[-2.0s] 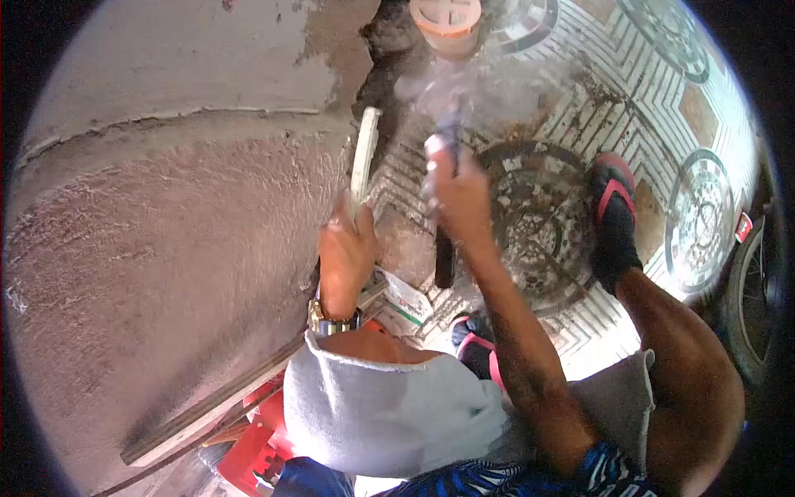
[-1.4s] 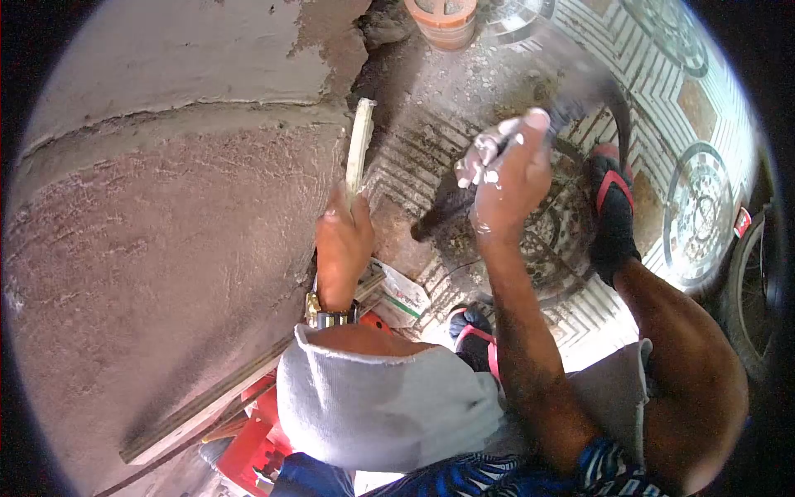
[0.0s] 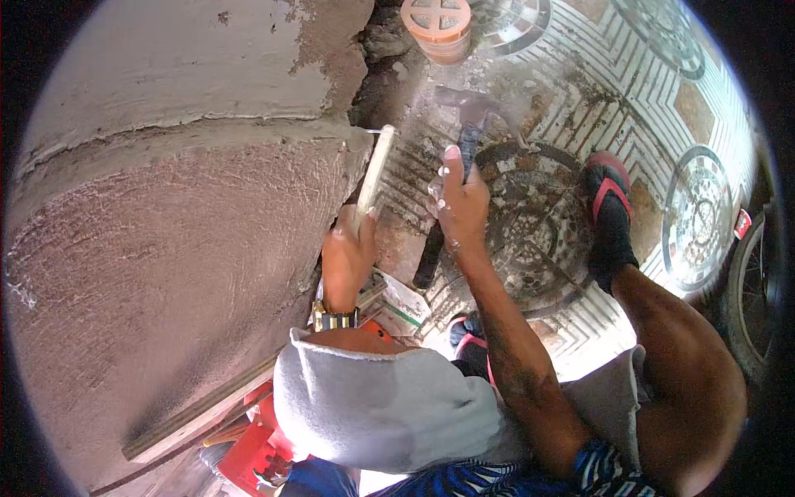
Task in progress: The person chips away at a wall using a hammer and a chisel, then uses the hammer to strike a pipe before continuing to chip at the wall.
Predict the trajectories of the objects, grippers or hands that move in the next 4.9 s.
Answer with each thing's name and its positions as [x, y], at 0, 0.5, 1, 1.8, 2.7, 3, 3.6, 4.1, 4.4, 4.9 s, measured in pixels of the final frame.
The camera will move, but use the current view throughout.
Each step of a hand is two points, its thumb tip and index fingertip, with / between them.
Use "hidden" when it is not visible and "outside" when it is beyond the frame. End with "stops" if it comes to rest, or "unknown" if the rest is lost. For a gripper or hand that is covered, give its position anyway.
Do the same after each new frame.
claw hammer with black handle: [457, 176] [453, 189] [465, 178] [497, 165] [512, 164] [434, 185] [506, 162] [468, 147] [450, 169] [437, 165]
pale wooden stick with a nail: [366, 196] [360, 199] [357, 200] [353, 200] [357, 195] [356, 191] [353, 191] [353, 183] [360, 186] [364, 184]
left hand: [369, 217]/[358, 212] [363, 227]/[356, 229] [362, 231]/[348, 224] [358, 231]/[344, 226] [364, 227]/[344, 219] [361, 232]/[339, 224] [361, 224]/[339, 213] [367, 218]/[356, 219] [373, 227]/[358, 219] [381, 223]/[358, 212]
right hand: [449, 152]/[440, 175] [444, 162]/[434, 189] [451, 162]/[437, 185] [499, 144]/[475, 172] [523, 137]/[494, 158] [428, 164]/[422, 187] [517, 131]/[491, 157] [457, 130]/[448, 155] [437, 145]/[431, 173] [421, 142]/[427, 162]

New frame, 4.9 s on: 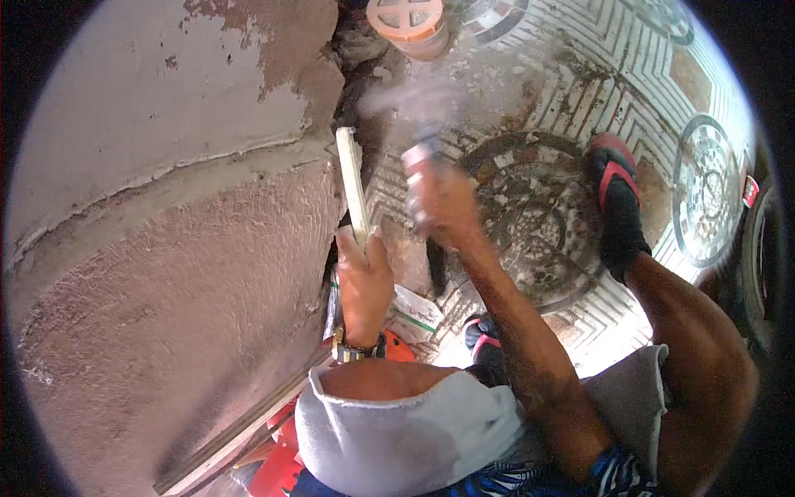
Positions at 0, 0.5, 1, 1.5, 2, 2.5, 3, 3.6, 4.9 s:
claw hammer with black handle: [429, 174] [427, 193] [436, 188] [467, 168] [482, 163] [508, 159] [498, 162] [417, 181] [462, 163]
left hand: [378, 242]/[354, 231] [373, 239]/[348, 225] [367, 238]/[341, 230] [367, 235]/[342, 231] [368, 235]/[341, 230] [365, 240]/[337, 229] [361, 234]/[337, 228] [367, 242]/[350, 218] [361, 245]/[348, 239]
right hand: [408, 153]/[419, 172] [408, 168]/[419, 182] [423, 165]/[423, 180] [460, 145]/[444, 177] [491, 128]/[459, 156] [525, 131]/[486, 152] [507, 141]/[472, 154] [412, 165]/[408, 173] [456, 133]/[445, 170]

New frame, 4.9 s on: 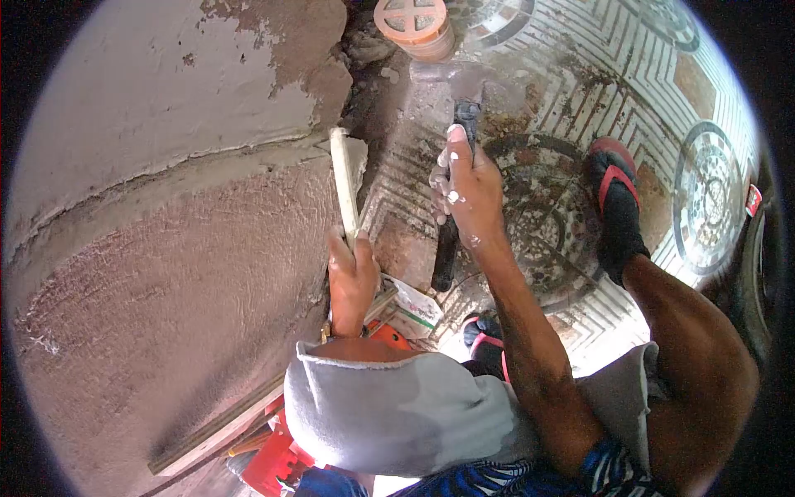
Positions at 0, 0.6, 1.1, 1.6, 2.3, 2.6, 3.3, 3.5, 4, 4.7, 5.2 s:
claw hammer with black handle: [460, 162] [471, 147] [467, 139] [476, 140] [468, 160] [447, 167] [421, 189] [443, 187] [433, 177] [455, 184] [440, 183]
pale wooden stick with a nail: [347, 203] [358, 201] [361, 195] [363, 193] [368, 195] [368, 193] [357, 201] [352, 206] [343, 204] [360, 210] [356, 214]
left hand: [363, 238]/[351, 232] [373, 232]/[368, 234] [377, 223]/[372, 231] [382, 227]/[369, 227] [387, 224]/[369, 224] [388, 221]/[368, 222] [370, 229]/[351, 231] [362, 224]/[347, 223] [348, 250]/[341, 224] [356, 262]/[360, 247] [357, 265]/[361, 237]
right hand: [455, 133]/[443, 168] [464, 116]/[453, 153] [465, 104]/[450, 144] [481, 105]/[454, 139] [484, 127]/[449, 146] [448, 139]/[433, 164] [405, 156]/[407, 182] [423, 151]/[428, 163] [419, 147]/[413, 160] [448, 156]/[435, 176] [425, 160]/[425, 178]

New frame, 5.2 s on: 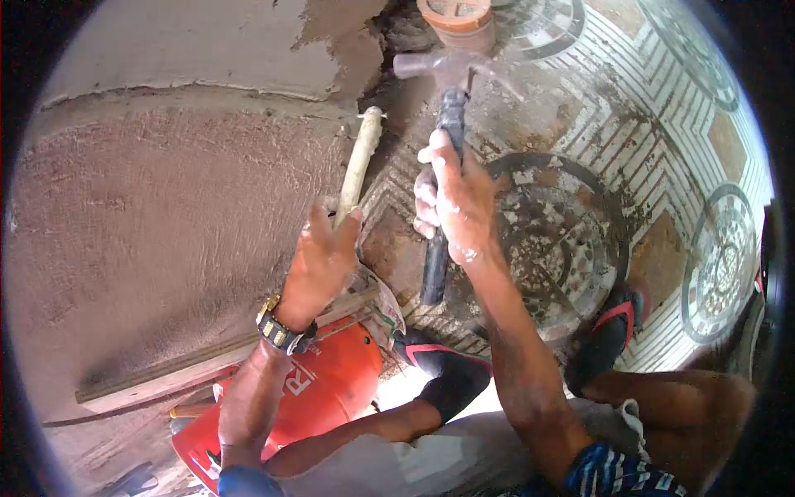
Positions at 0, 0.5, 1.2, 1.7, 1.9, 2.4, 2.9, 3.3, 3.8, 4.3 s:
claw hammer with black handle: [447, 168] [458, 171] [442, 165] [438, 171] [490, 156] [491, 153] [514, 120] [515, 118] [547, 130] [543, 145]
left hand: [339, 244]/[349, 214] [367, 224]/[353, 220] [361, 259]/[354, 219] [360, 256]/[356, 217] [354, 259]/[350, 220] [354, 208]/[354, 212] [363, 207]/[359, 218] [361, 202]/[359, 212] [370, 232]/[359, 209] [361, 206]/[361, 217]
right hand: [435, 137]/[432, 160] [444, 152]/[444, 177] [426, 150]/[428, 176] [419, 159]/[423, 173] [475, 140]/[462, 154] [455, 148]/[446, 160] [497, 95]/[486, 125] [508, 94]/[486, 120] [532, 99]/[512, 121] [533, 122]/[510, 142]

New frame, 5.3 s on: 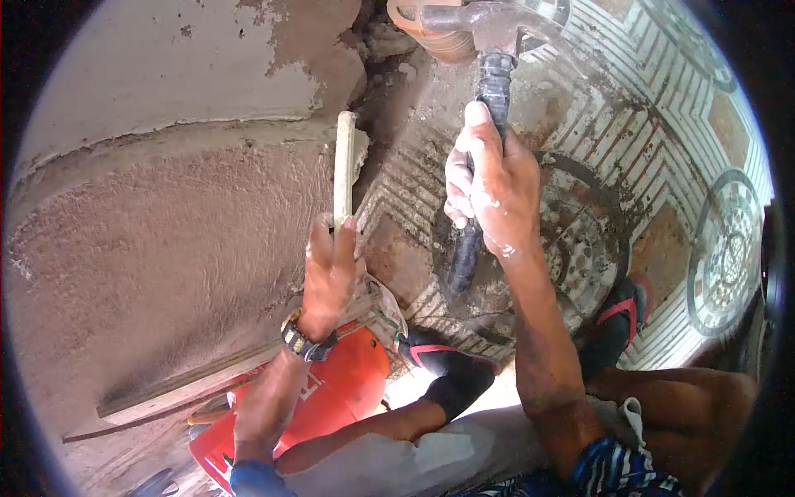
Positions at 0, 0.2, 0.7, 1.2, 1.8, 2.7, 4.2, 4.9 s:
claw hammer with black handle: [487, 134] [470, 156] [504, 175] [482, 168] [460, 145] [464, 168] [403, 187] [478, 170]
left hand: [357, 262]/[348, 230] [350, 231]/[345, 237] [339, 229]/[341, 232] [340, 225]/[343, 232] [352, 219]/[344, 224] [359, 245]/[354, 215] [342, 218]/[333, 221] [340, 211]/[332, 219]
right hand: [469, 112]/[464, 147] [449, 140]/[447, 166] [481, 153]/[466, 176] [467, 145]/[450, 169] [443, 122]/[435, 158] [468, 136]/[445, 154] [387, 166]/[389, 192] [492, 132]/[465, 156]

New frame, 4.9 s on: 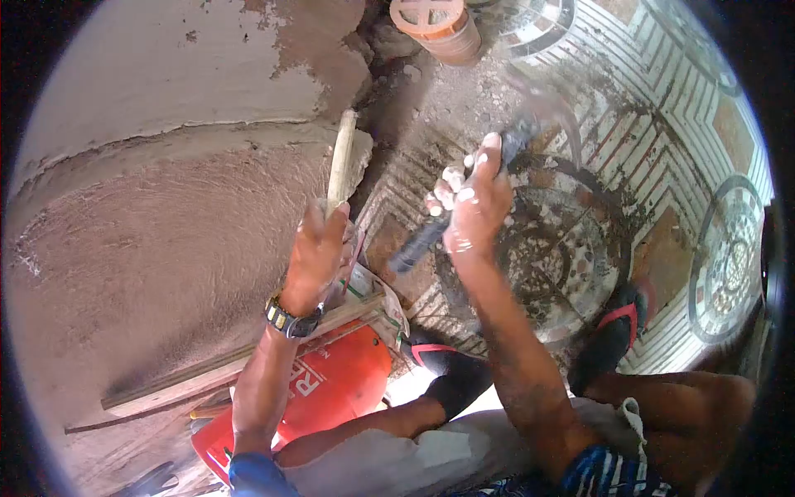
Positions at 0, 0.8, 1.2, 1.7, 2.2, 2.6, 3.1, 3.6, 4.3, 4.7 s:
claw hammer with black handle: [478, 174] [463, 175] [471, 154] [424, 142] [416, 117] [478, 68] [414, 109] [417, 72] [410, 56] [431, 137]
pale wooden stick with a nail: [337, 190] [341, 192] [342, 195] [336, 191] [332, 188] [339, 189] [331, 191] [331, 190] [329, 184] [358, 193]
left hand: [343, 213]/[335, 220] [351, 223]/[341, 227] [357, 245]/[343, 229] [342, 214]/[352, 221] [339, 207]/[353, 218] [343, 207]/[358, 217] [337, 214]/[351, 224] [335, 210]/[354, 221] [327, 205]/[349, 214] [361, 218]/[366, 229]
right hand: [492, 137]/[466, 160] [458, 142]/[447, 181] [453, 135]/[451, 167] [387, 144]/[405, 154] [373, 130]/[387, 137] [440, 57]/[438, 102] [385, 123]/[403, 134] [384, 82]/[389, 97] [363, 80]/[383, 99] [412, 135]/[436, 153]

